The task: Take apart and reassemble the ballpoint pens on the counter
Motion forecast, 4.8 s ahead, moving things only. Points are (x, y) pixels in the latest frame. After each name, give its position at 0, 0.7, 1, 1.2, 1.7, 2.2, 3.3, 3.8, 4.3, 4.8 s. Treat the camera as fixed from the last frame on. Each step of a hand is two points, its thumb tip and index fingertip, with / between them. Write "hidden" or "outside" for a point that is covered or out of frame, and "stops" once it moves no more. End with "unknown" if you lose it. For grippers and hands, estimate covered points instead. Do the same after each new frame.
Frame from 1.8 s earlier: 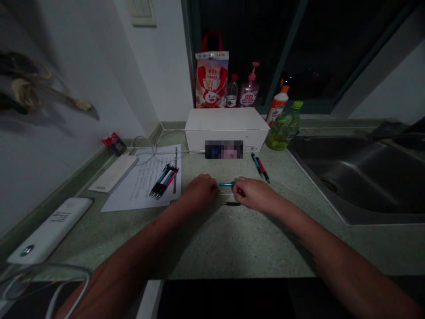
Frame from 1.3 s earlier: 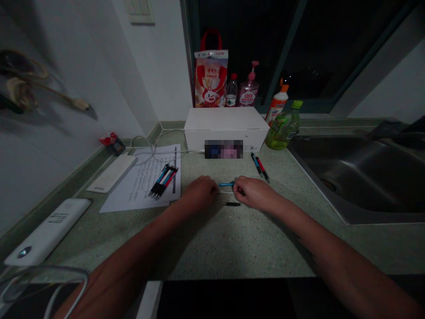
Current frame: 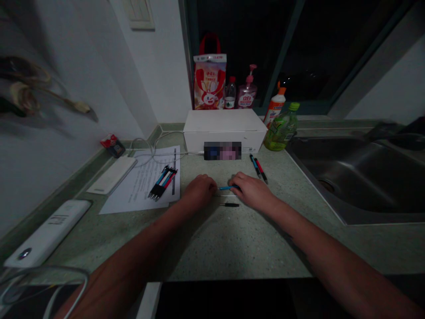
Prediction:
blue pen barrel: (227, 188) (231, 180) (234, 179) (235, 179) (233, 184) (235, 178) (235, 182) (229, 183) stops
thin white pen refill: (226, 196) (226, 196) (226, 190) (220, 179) (221, 184) (224, 177) (224, 179) hidden hidden hidden
black pen grip section: (232, 205) (232, 205) (232, 205) (232, 205) (232, 205) (232, 205) (214, 177) (221, 183) stops
left hand: (212, 188)/(215, 191) (219, 192)/(219, 191) (211, 187)/(213, 191) (206, 179)/(208, 184) (211, 183)/(213, 186) (226, 208)/(226, 205) (208, 178)/(210, 179) (214, 183)/(216, 187) (215, 184)/(217, 183) (217, 182)/(217, 181)

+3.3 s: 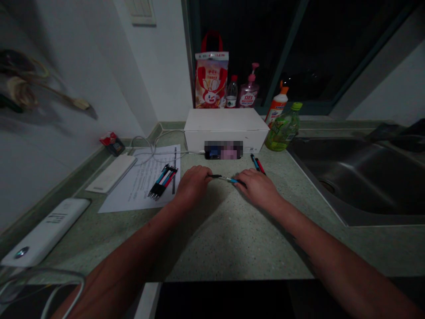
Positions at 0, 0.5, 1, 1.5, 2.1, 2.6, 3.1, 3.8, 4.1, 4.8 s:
blue pen barrel: (236, 182) (230, 182) (230, 181) (230, 181) (230, 180) (230, 181) (229, 181) (229, 177) (225, 168) (265, 162)
black pen grip section: (215, 176) (221, 182) (222, 181) (222, 181) (222, 180) (222, 181) (222, 181) (220, 178) (218, 169) (256, 164)
left hand: (208, 178)/(211, 179) (215, 182)/(217, 187) (216, 183)/(218, 183) (218, 182)/(218, 180) (217, 180)/(217, 180) (217, 180)/(217, 179) (216, 181)/(219, 181) (217, 181)/(218, 179) (211, 177)/(212, 172) (211, 179)/(213, 173)
right hand: (236, 183)/(235, 182) (232, 185)/(228, 185) (232, 182)/(230, 187) (231, 182)/(228, 185) (231, 181)/(228, 183) (231, 182)/(228, 184) (230, 182)/(227, 184) (228, 179)/(224, 180) (226, 170)/(223, 167) (271, 164)/(265, 162)

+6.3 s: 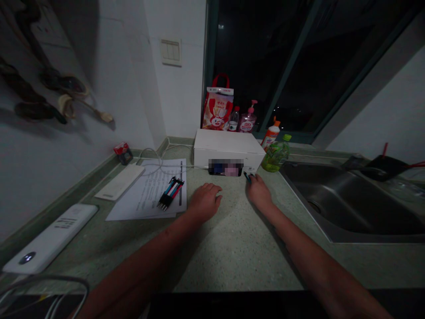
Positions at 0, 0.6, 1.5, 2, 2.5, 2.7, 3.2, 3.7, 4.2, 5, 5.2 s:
red pen barrel: (177, 191) (177, 191) (177, 191) (177, 191) (177, 191) (184, 191) (202, 192) (220, 194) (225, 191) (229, 196) (228, 196)
black pen grip section: (169, 202) (169, 202) (169, 202) (169, 202) (169, 202) hidden hidden hidden (216, 191) (220, 195) (221, 196)
left hand: (219, 196)/(221, 192) (219, 197)/(221, 192) (220, 197)/(221, 192) (219, 197)/(221, 192) (201, 188)/(200, 185) (186, 184)/(187, 183) (197, 188)/(200, 187) (218, 196)/(220, 193) (216, 193)/(219, 192) (222, 195)/(221, 196) (221, 195)/(221, 198)
right hand: (252, 183)/(248, 176) (258, 188)/(255, 188) (229, 186)/(228, 183) (226, 186)/(225, 177) (227, 186)/(226, 178) (229, 188)/(227, 180) (228, 195)/(223, 188) (227, 194)/(226, 196) stops

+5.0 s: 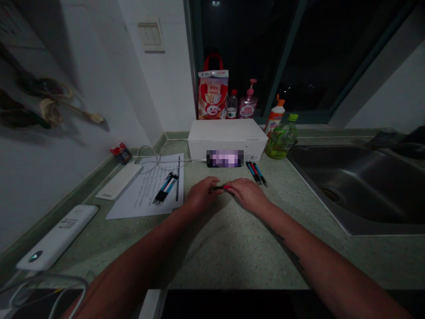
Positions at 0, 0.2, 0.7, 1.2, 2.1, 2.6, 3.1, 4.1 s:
red pen barrel: (228, 188) (227, 188) (227, 186) (229, 189) (236, 177) (229, 183) (230, 184) (223, 187)
black pen grip section: (218, 188) (219, 189) (219, 190) (220, 191) (219, 195) (220, 201) (220, 201) hidden
left hand: (219, 188)/(219, 189) (219, 188)/(220, 191) (220, 188)/(220, 194) (222, 192)/(225, 190) (221, 197)/(223, 197) (221, 192)/(224, 190) (219, 192)/(221, 192) (219, 199)/(220, 201)
right hand: (227, 189)/(224, 188) (226, 190)/(224, 189) (225, 190)/(224, 190) (227, 191)/(224, 191) (237, 178)/(231, 176) (226, 189)/(219, 189) (228, 184)/(226, 183) (227, 193)/(226, 194)

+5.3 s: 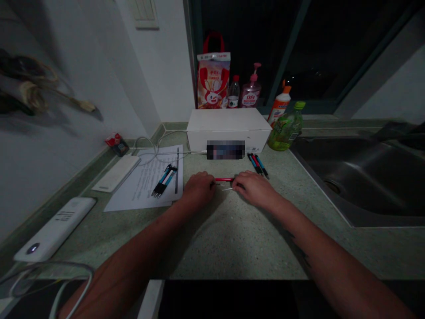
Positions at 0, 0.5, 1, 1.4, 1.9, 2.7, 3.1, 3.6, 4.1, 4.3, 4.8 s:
black pen grip section: hidden (223, 183) (226, 178) (227, 178) (228, 178) (225, 193) (226, 192) (229, 180) stops
left hand: (212, 184)/(213, 186) (223, 187)/(223, 178) (217, 179)/(219, 179) (217, 178)/(219, 180) (219, 180)/(221, 182) (207, 183)/(211, 185) (210, 184)/(212, 185) (219, 180)/(219, 180) stops
right hand: (236, 187)/(234, 190) (228, 187)/(221, 183) (233, 175)/(231, 181) (229, 179)/(229, 176) (227, 180)/(225, 180) (226, 197)/(223, 194) (226, 196)/(226, 193) (229, 184)/(229, 183) (229, 182)/(230, 182) (229, 182)/(229, 182) (228, 181)/(225, 177)

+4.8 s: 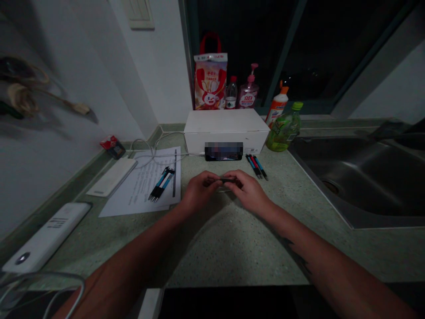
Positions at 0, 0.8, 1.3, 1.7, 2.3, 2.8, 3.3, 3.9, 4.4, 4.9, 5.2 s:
black pen grip section: (226, 180) (228, 180) (227, 180) (225, 180) (224, 182) (230, 201) stops
left hand: (220, 183)/(219, 182) (220, 182)/(219, 182) (220, 181)/(218, 182) (218, 181)/(217, 182) (219, 183)/(220, 185) (217, 192)/(218, 193) (211, 189)/(213, 193) (215, 189)/(217, 195) (217, 190)/(219, 195) (213, 186)/(215, 191) (207, 182)/(210, 186)
right hand: (226, 184)/(223, 180) (226, 183)/(225, 180) (226, 183)/(225, 180) (227, 182)/(225, 180) (228, 182)/(227, 186) (233, 189)/(231, 191) (233, 188)/(232, 192) (230, 190)/(230, 192) (228, 190)/(227, 192) (228, 183)/(228, 183) (230, 184)/(230, 184)

